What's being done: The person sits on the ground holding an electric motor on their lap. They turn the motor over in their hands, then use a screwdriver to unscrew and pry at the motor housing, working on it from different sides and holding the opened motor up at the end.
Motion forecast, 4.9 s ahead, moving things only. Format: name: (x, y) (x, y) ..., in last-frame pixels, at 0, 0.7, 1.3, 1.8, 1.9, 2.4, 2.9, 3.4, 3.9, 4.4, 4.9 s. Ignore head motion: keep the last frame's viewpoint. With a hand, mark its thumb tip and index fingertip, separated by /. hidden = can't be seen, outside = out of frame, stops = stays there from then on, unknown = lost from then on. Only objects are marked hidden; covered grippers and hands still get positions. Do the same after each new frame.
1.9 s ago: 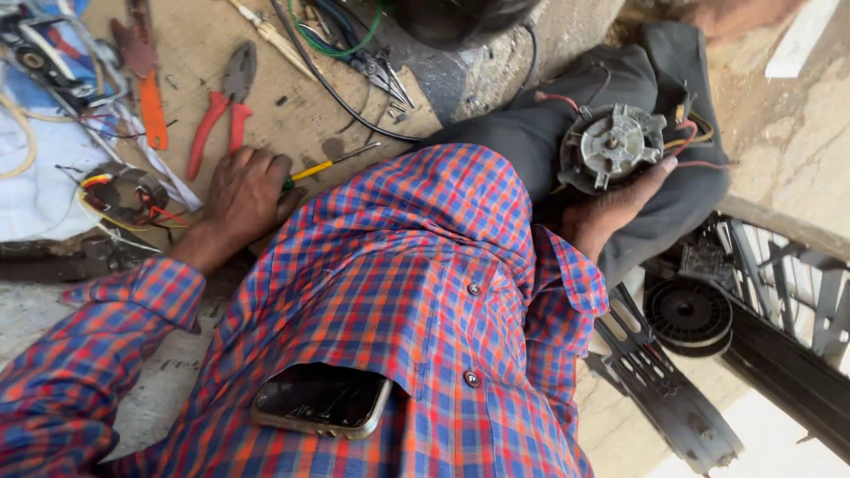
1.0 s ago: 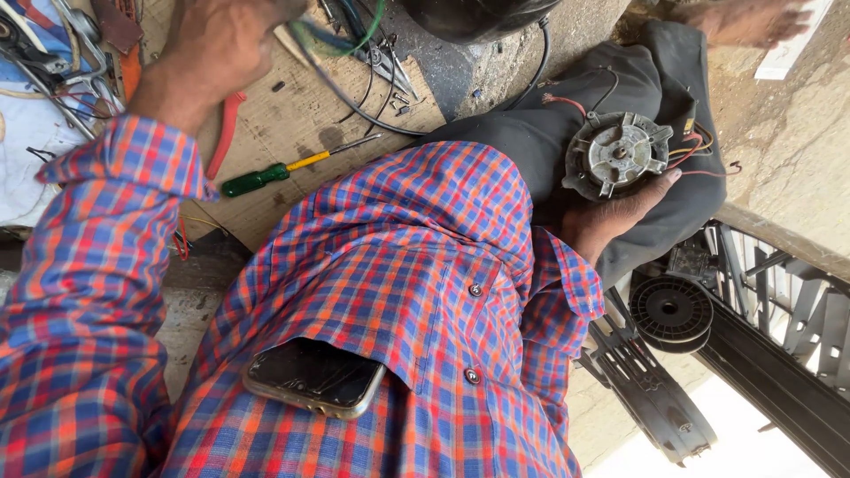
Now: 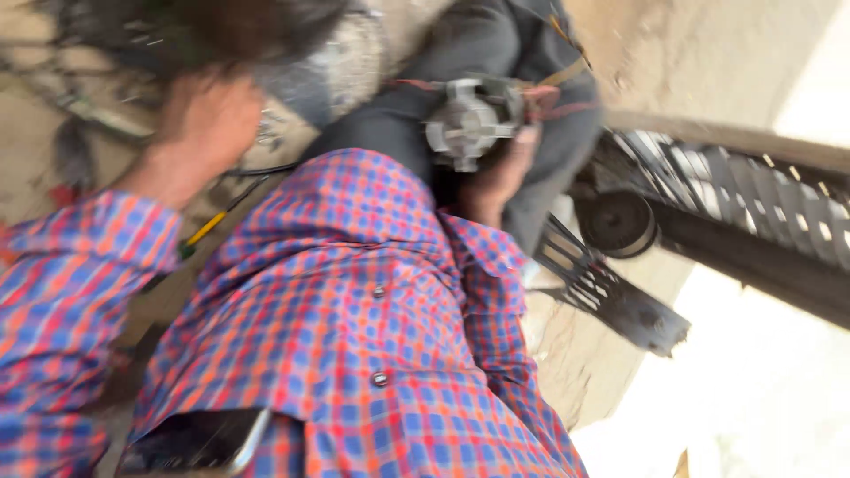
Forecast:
electric motor with wires: (475, 119) (459, 137) (463, 137) (461, 137) (460, 137) (468, 139) (472, 139) (499, 121) (486, 118) (474, 123) (471, 122)
green and yellow screwdriver: (197, 236) (197, 236) (197, 236) (197, 236) (197, 236) (197, 236) (197, 236) (197, 236) (203, 223) (390, 145) (424, 127)
long thin metal bolt: hidden (288, 102) (465, 120) (462, 117) (459, 118) hidden hidden hidden hidden hidden hidden
left hand: (257, 97)/(251, 100) (262, 103)/(260, 93) (439, 122)/(443, 114) (450, 125)/(447, 117) (454, 124)/(451, 112) (464, 126)/(451, 112) (478, 125)/(465, 106) (170, 171)/(147, 160) (174, 254)/(165, 234) (310, 176)/(322, 145) (367, 161)/(376, 118)
right hand: (544, 115)/(545, 69) (496, 144)/(512, 96) (488, 142)/(508, 99) (477, 147)/(503, 105) (476, 150)/(503, 104) (477, 160)/(504, 105) (466, 172)/(503, 100) (518, 138)/(540, 112) (500, 133)/(534, 98) (469, 143)/(518, 98) (465, 141)/(511, 99)

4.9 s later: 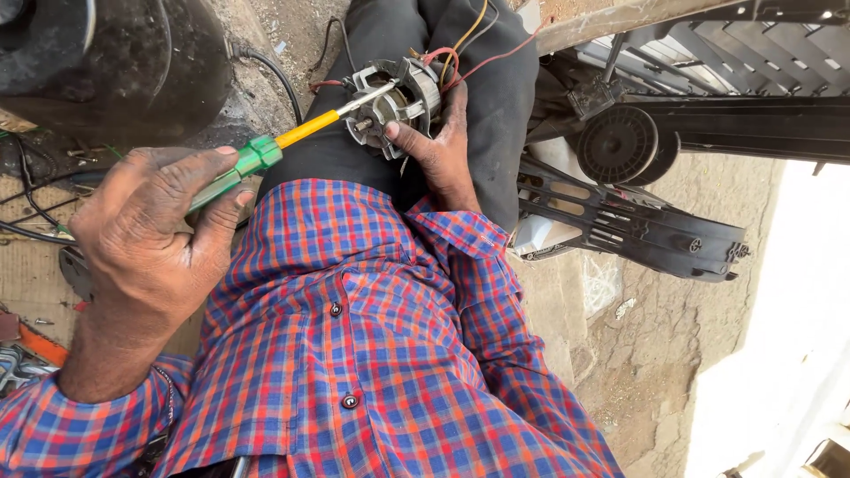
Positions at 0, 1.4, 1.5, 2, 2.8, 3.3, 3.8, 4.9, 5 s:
electric motor with wires: (392, 105) (391, 107) (389, 106) (389, 106) (382, 98) (376, 92) (381, 95) (389, 101) (388, 103)
green and yellow screwdriver: (282, 142) (288, 128) (289, 132) (285, 127) (247, 111) (226, 100) (232, 106) (279, 141) (273, 138)
left hand: (254, 194)/(227, 153) (255, 184)/(190, 105) (251, 187)/(207, 120) (233, 188)/(210, 119) (215, 141)/(181, 88) (205, 92)/(185, 100) (195, 141)/(178, 99) (238, 167)/(219, 125) (240, 181)/(235, 133)
right hand: (386, 129)/(430, 62) (381, 128)/(430, 64) (382, 128)/(429, 65) (379, 129)/(433, 61) (370, 122)/(420, 58) (367, 118)/(413, 58) (369, 120)/(418, 59) (375, 126)/(428, 62) (373, 127)/(429, 64)

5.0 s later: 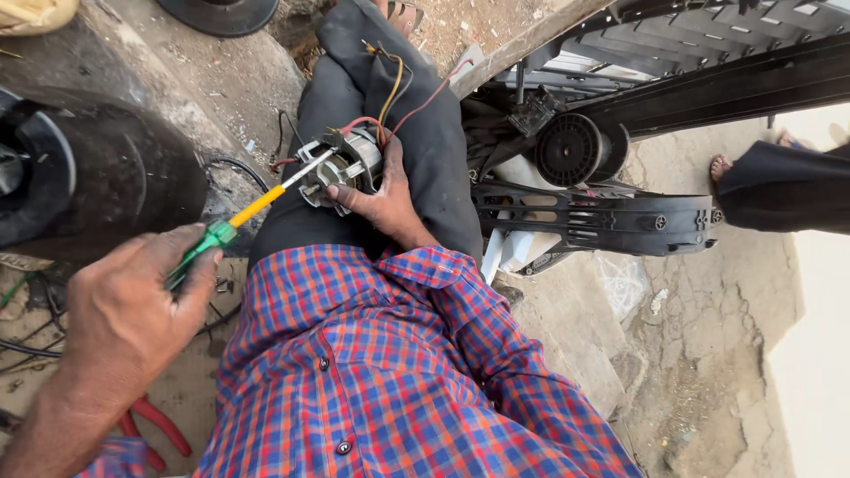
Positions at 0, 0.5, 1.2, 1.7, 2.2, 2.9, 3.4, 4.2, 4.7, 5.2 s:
electric motor with wires: (341, 167) (339, 167) (340, 169) (338, 169) (335, 170) (335, 165) (330, 159) (325, 163) (331, 156) (331, 155)
green and yellow screwdriver: (235, 223) (231, 229) (227, 199) (219, 205) (224, 223) (227, 194) (199, 188) (196, 182) (211, 175) (225, 179)
left hand: (215, 266)/(204, 227) (200, 252)/(192, 217) (201, 238)/(204, 208) (191, 213)/(193, 203) (202, 232)/(200, 211) (200, 241)/(206, 202) (186, 207)/(187, 180) (159, 173)/(145, 148) (170, 179)/(130, 145) (189, 215)/(164, 187)
right hand: (332, 191)/(370, 127) (328, 192)/(364, 124) (331, 195)/(367, 132) (330, 194)/(364, 130) (324, 196)/(361, 132) (324, 191)/(363, 128) (318, 188)/(364, 125) (316, 184)/(365, 124) (320, 175)/(362, 122) (322, 173)/(362, 121)

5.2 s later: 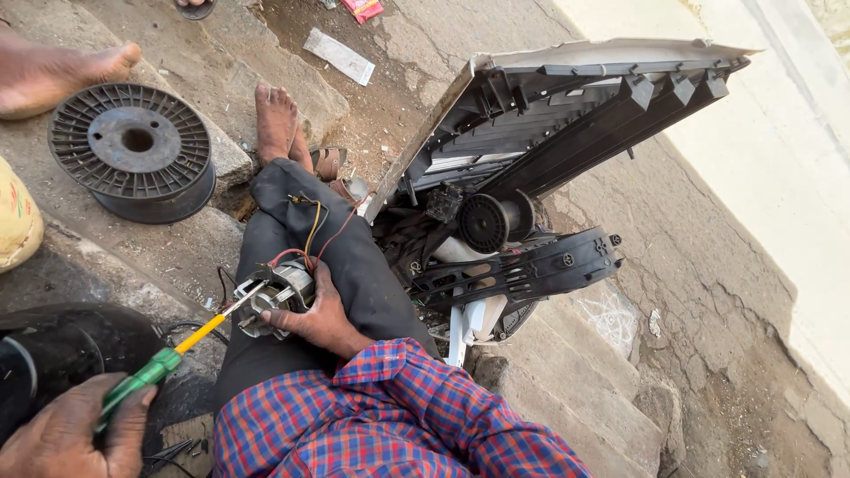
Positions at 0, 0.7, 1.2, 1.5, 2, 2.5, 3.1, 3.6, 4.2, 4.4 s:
green and yellow screwdriver: (179, 351) (181, 355) (177, 355) (163, 367) (161, 372) (171, 358) (158, 374) (160, 377) (149, 387) (146, 372)
left hand: (147, 396)/(120, 378) (157, 397)/(115, 368) (167, 382)/(144, 360) (150, 383)/(135, 348) (142, 428)/(137, 400) (136, 420)/(148, 380) (130, 390)/(105, 362) (143, 393)/(128, 376) (155, 401)/(141, 385) (168, 382)/(159, 367)
right hand: (268, 317)/(298, 259) (267, 317)/(298, 260) (270, 316)/(302, 259) (266, 320)/(302, 258) (269, 321)/(297, 256) (275, 326)/(300, 259) (270, 328)/(295, 263) stops

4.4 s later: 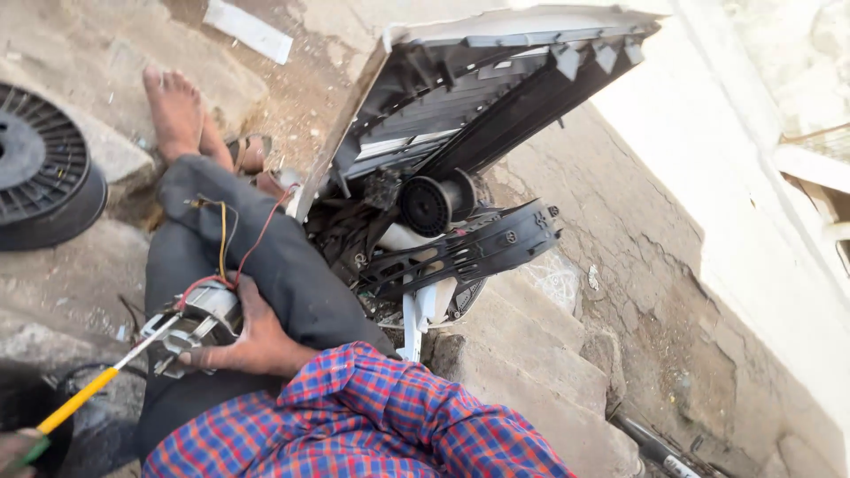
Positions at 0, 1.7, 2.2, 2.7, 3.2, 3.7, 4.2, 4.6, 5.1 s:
green and yellow screwdriver: (44, 429) (62, 406) (65, 418) (56, 429) (78, 423) (70, 422) (61, 405) (80, 387) (88, 395)
left hand: (77, 435)/(62, 419) (76, 403)/(71, 392) (69, 411)/(64, 402) (61, 421)/(57, 413) (59, 439)/(39, 423) (46, 443)/(36, 421) (24, 430)/outside (67, 440)/(60, 391) (63, 463)/(52, 412)
right hand: (189, 362)/(219, 280) (189, 352)/(224, 271) (188, 354)/(225, 273) (189, 356)/(222, 272) (189, 354)/(221, 270) (187, 354)/(218, 275) (184, 348)/(219, 267) (188, 347)/(216, 268) (191, 343)/(218, 267)

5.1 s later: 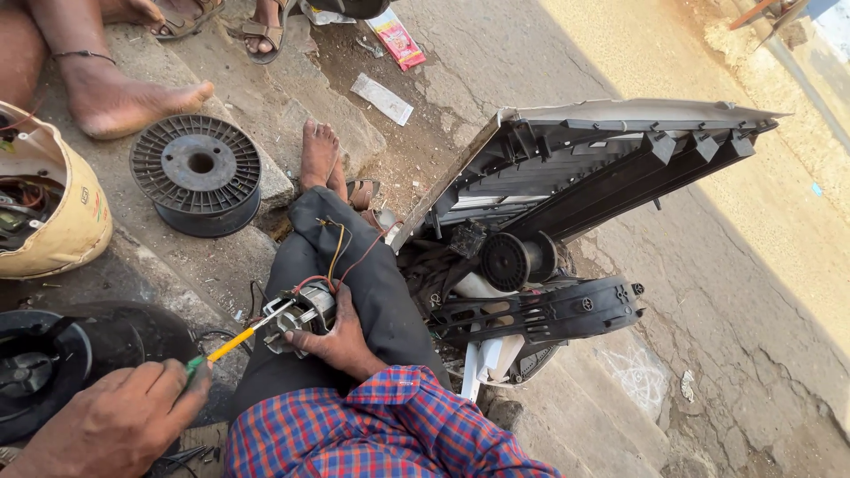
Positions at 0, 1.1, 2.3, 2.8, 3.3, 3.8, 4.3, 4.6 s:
electric motor with wires: (300, 317) (301, 323) (303, 318) (301, 313) (296, 315) (311, 307) (312, 310) (287, 360)
green and yellow screwdriver: (210, 358) (208, 365) (206, 349) (208, 345) (205, 352) (228, 321) outside hidden
left hand: (180, 408)/(185, 364) (175, 409)/(192, 375) (178, 402)/(200, 356) (190, 369)/(191, 342) (190, 358)/(189, 355) (201, 364)/(210, 337) outside outside
right hand: (289, 338)/(322, 281) (290, 343)/(324, 285) (297, 338)/(323, 278) (292, 329)/(320, 280) (290, 334)/(315, 281) (308, 314)/(335, 266) (345, 289)/(332, 270) (352, 322)/(288, 325)

